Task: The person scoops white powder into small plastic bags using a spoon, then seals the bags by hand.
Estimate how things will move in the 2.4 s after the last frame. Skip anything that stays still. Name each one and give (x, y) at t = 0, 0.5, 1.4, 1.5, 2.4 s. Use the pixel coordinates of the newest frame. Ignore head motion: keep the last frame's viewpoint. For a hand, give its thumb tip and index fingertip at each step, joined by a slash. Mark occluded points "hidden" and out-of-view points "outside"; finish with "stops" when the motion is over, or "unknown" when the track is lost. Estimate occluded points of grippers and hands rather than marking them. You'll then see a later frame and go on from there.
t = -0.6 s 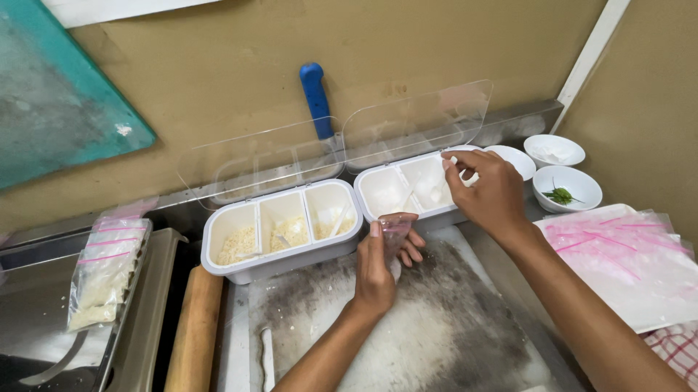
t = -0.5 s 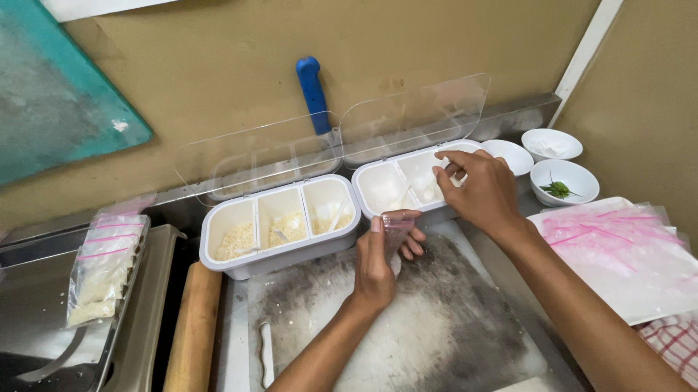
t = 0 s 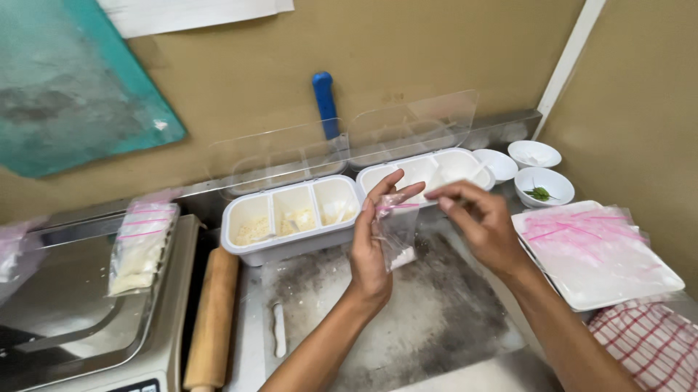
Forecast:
small clear zip bag with white powder: (397, 232) (376, 259) (414, 213) (418, 214) (418, 223)
left hand: (368, 201)/(399, 172) (355, 224)/(404, 207) (428, 217)/(414, 177) (432, 214)/(423, 181) (439, 233)/(423, 203)
right hand: (441, 198)/(427, 193) (393, 298)/(385, 293) (442, 174)/(453, 157) (439, 168)/(444, 154) (444, 155)/(438, 167)

